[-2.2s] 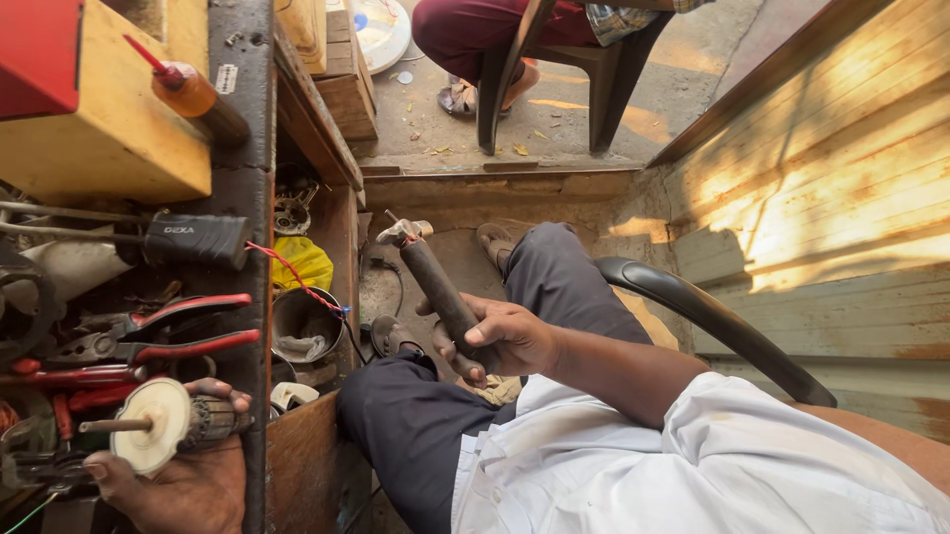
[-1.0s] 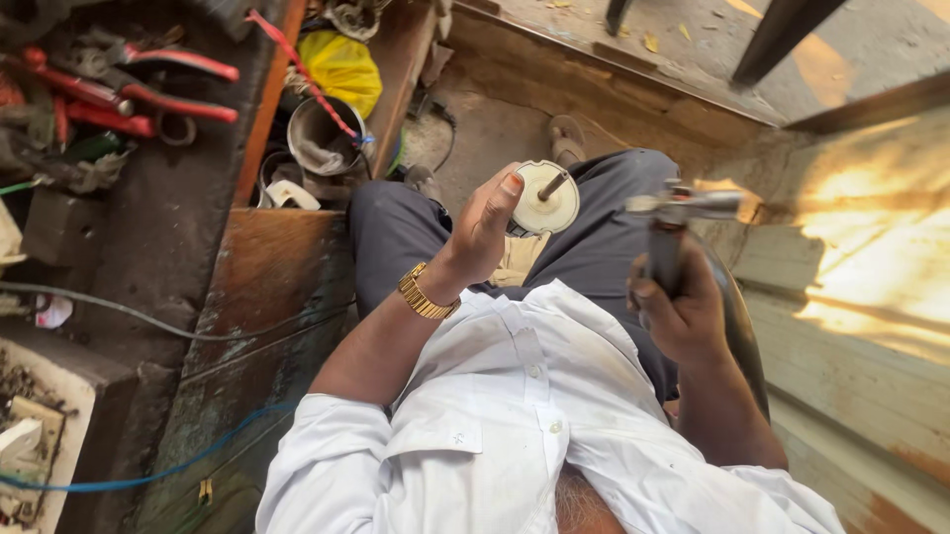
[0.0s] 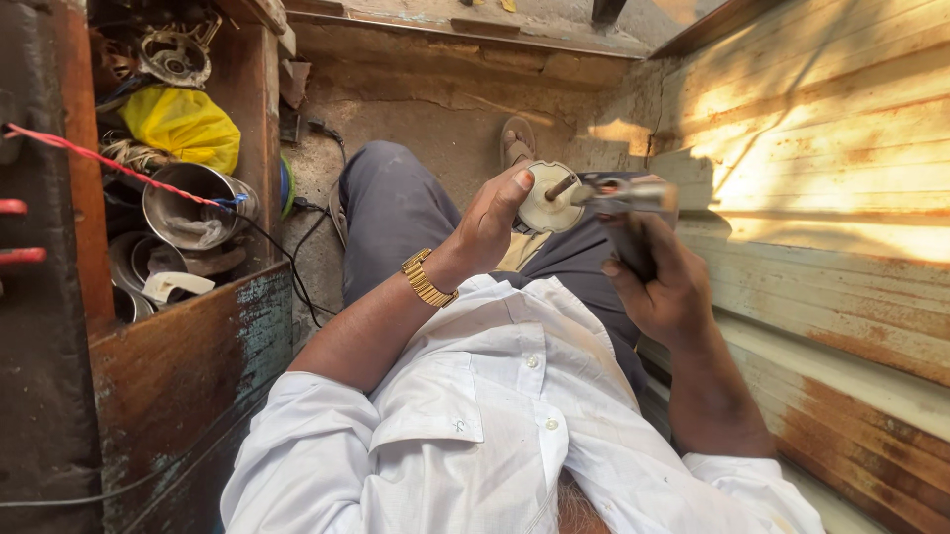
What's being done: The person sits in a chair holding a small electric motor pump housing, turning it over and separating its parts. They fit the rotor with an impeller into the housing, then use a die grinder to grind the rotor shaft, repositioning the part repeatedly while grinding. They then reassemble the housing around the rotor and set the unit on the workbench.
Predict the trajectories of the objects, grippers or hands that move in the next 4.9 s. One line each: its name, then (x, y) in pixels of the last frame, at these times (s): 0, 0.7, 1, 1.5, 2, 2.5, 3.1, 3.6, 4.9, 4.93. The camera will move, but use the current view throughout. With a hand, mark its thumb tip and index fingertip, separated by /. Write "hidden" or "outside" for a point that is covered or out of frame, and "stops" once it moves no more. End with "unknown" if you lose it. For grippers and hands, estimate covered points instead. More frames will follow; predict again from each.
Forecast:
motor rotor with white impeller: (546, 199) (528, 171) (517, 174) (543, 182) (537, 179) (547, 161) (557, 178) (579, 182) (591, 209) (592, 209)
hammer with black handle: (625, 223) (596, 261) (594, 241) (610, 247) (606, 243) (646, 220) (630, 241) (656, 236) (686, 253) (690, 255)
left hand: (522, 176)/(558, 193) (507, 121)/(550, 135) (499, 124)/(544, 147) (525, 137)/(564, 171) (520, 138)/(559, 172) (534, 116)/(571, 155) (545, 133)/(579, 174) (564, 141)/(598, 162) (569, 179)/(603, 197) (571, 181)/(603, 200)
right hand: (606, 263)/(636, 215) (605, 255)/(588, 225) (611, 233)/(582, 220) (626, 242)/(598, 224) (621, 238)/(592, 225) (670, 218)/(632, 196) (652, 234)/(615, 216) (687, 235)/(644, 225) (653, 283)/(695, 241) (656, 286)/(703, 243)

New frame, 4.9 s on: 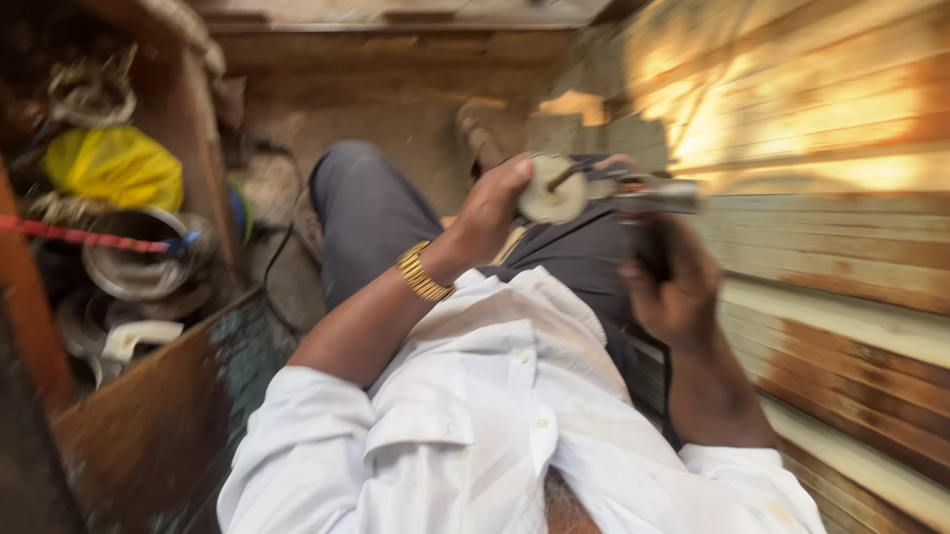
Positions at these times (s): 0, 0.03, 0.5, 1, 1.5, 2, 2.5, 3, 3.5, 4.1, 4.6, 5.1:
motor rotor with white impeller: (551, 191) (552, 191) (555, 192) (552, 195) (545, 195) (542, 198) (537, 202) (539, 202) (534, 200) (533, 200) (533, 182) (564, 228)
hammer with black handle: (650, 223) (654, 224) (657, 222) (654, 221) (611, 229) (607, 231) (600, 227) (693, 269) (699, 252) (680, 201) (635, 180) (621, 181)
left hand: (524, 165)/(561, 178) (526, 167)/(562, 181) (526, 166)/(562, 184) (525, 169)/(556, 190) (520, 168)/(559, 182) (519, 171)/(556, 184) (517, 177)/(553, 193) (513, 177)/(549, 196) (508, 174)/(542, 196) (493, 148)/(555, 193) (498, 135)/(550, 175) (557, 201)/(560, 195)
right hand: (623, 257)/(657, 209) (627, 260)/(665, 210) (630, 261)/(660, 210) (630, 256)/(664, 212) (596, 266)/(627, 217) (595, 260)/(625, 217) (590, 261)/(616, 213) (643, 282)/(692, 237) (651, 267)/(691, 225) (641, 237)/(665, 187) (606, 206)/(631, 154) (587, 212)/(606, 169)

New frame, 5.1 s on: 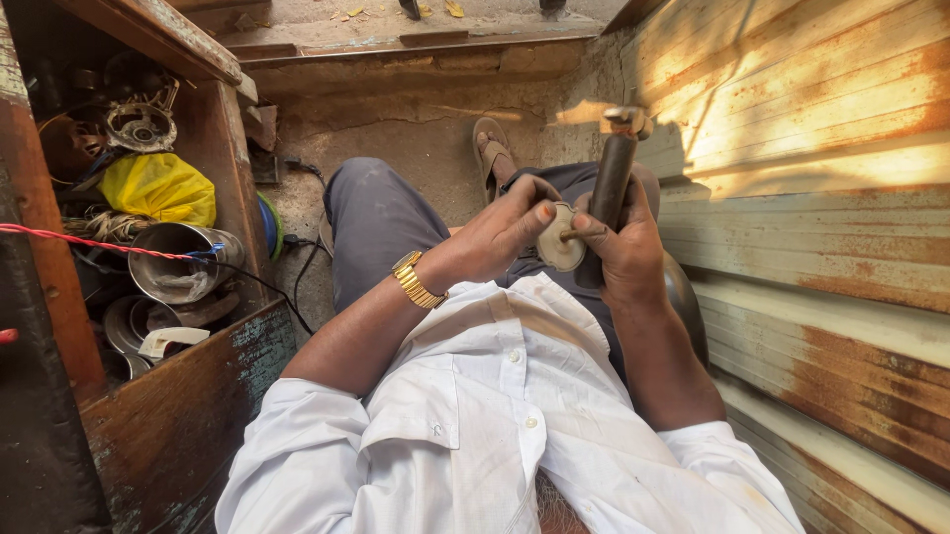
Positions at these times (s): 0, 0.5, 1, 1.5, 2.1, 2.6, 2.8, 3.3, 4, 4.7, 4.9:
motor rotor with white impeller: (557, 234) (549, 192) (536, 209) (534, 210) (533, 212) (532, 211) (535, 210) (523, 190) (520, 184) (532, 233) (530, 249)
hammer with black handle: (612, 185) (621, 188) (615, 234) (609, 230) (653, 231) (645, 228) (695, 262) (641, 219) (644, 209) (636, 239) (614, 242)
left hand: (544, 208)/(555, 203) (520, 183)/(558, 171) (506, 174)/(549, 190) (504, 175)/(546, 197) (507, 176)/(550, 201) (506, 177)/(550, 201) (507, 176)/(548, 203) (486, 155)/(540, 189) (480, 139)/(538, 183) (512, 184)/(581, 196) (518, 194)/(591, 222)
right hand: (577, 218)/(597, 175) (586, 208)/(610, 171) (602, 263)/(631, 214) (598, 258)/(624, 210) (630, 256)/(668, 212) (624, 256)/(662, 208) (634, 278)/(669, 228) (626, 254)/(651, 196) (646, 225)/(642, 184) (620, 269)/(657, 221) (608, 274)/(630, 221)

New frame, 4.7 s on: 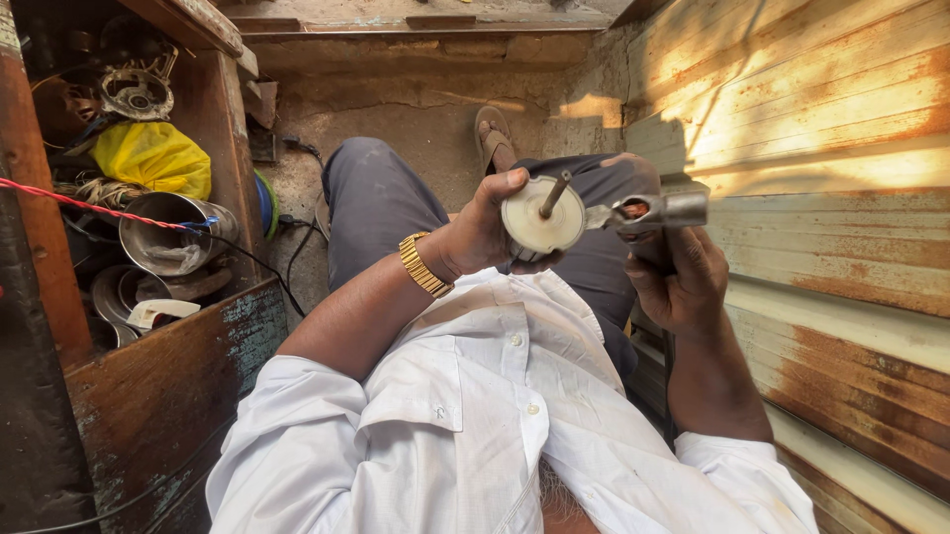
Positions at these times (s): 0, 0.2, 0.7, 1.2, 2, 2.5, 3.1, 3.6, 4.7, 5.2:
motor rotor with white impeller: (542, 218) (541, 233) (544, 235) (541, 224) (538, 170) (540, 172) (536, 194) (536, 183) (536, 178) (542, 177)
hammer with black handle: (647, 228) (625, 231) (625, 235) (624, 222) (718, 241) (650, 198) (611, 198) (656, 184) (612, 201) (678, 202)
left hand: (526, 166)/(592, 183) (533, 175)/(602, 209) (531, 182)/(584, 233) (521, 176)/(574, 215) (562, 207)/(535, 147) (525, 166)/(545, 153) (511, 148)/(552, 187) (511, 136)/(557, 176) (518, 163)/(533, 142) (522, 170)/(534, 142)
right hand: (629, 258)/(670, 210) (615, 263)/(643, 209) (627, 261)/(636, 227) (620, 255)/(641, 209) (666, 259)/(708, 213) (623, 234)/(670, 184) (598, 233)/(628, 179) (645, 220)/(670, 165) (595, 236)/(632, 183) (634, 233)/(684, 181)

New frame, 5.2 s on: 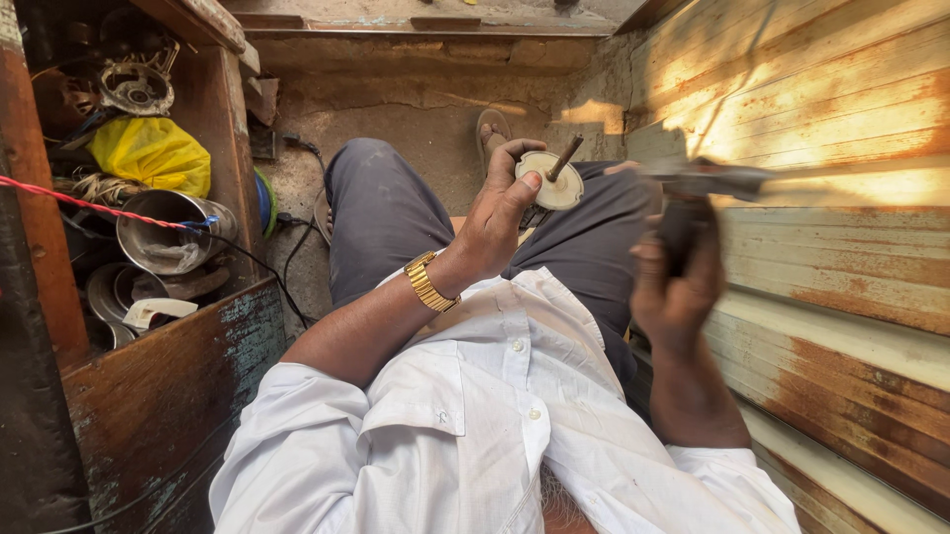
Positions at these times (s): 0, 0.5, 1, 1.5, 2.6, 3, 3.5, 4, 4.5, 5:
motor rotor with white impeller: (548, 184) (546, 184) (547, 186) (541, 184) (248, 187) outside outside (222, 294) (262, 282) (298, 276)
hammer with black handle: (683, 212) (663, 198) (655, 209) (641, 204) (466, 175) (289, 212) outside hidden hidden hidden
left hand: (529, 177)/(540, 149) (530, 175)/(543, 138) (530, 175)/(551, 146) (518, 158)/(544, 141) (289, 213)/(202, 139) (55, 256)/outside outside (283, 303)/(123, 241) (291, 307)/(184, 247) (296, 318)/(244, 267)
right hand: (639, 241)/(690, 192) (631, 238)/(682, 187) (628, 246)/(673, 197) (620, 243)/(662, 189) (469, 202)/(460, 155) (294, 244)/(271, 187) outside (246, 274)/(181, 203) (310, 309)/(257, 233) (331, 304)/(308, 222)

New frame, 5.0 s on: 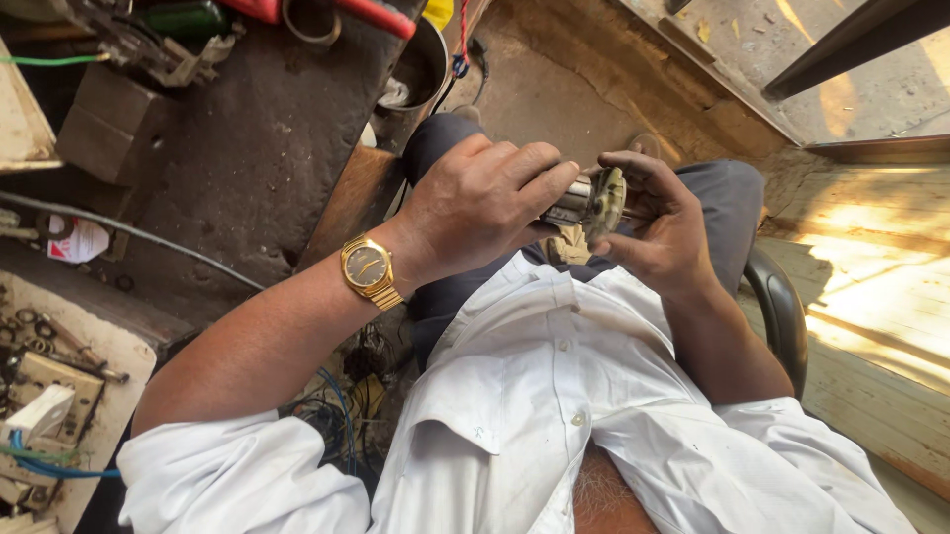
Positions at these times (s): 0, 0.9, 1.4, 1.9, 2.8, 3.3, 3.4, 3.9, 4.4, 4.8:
motor rotor with white impeller: (585, 202) (558, 208) (546, 214) (542, 210) (546, 182) (540, 183) (540, 185) (535, 178) (525, 164) (528, 174)
left hand: (545, 237)/(575, 164) (549, 251)/(565, 183) (537, 258)/(551, 183) (531, 243)/(541, 169) (531, 212)/(543, 152) (535, 212)/(543, 150) (535, 211)/(541, 152) (538, 207)/(540, 153) (529, 186)/(523, 144) (528, 194)/(521, 149)
right hand: (599, 246)/(609, 157) (583, 276)/(603, 167) (565, 280)/(575, 166) (555, 263)/(555, 164) (619, 204)/(540, 165) (590, 219)/(534, 175) (590, 218)/(530, 178) (595, 210)/(524, 201) (540, 237)/(563, 137) (517, 245)/(554, 144)

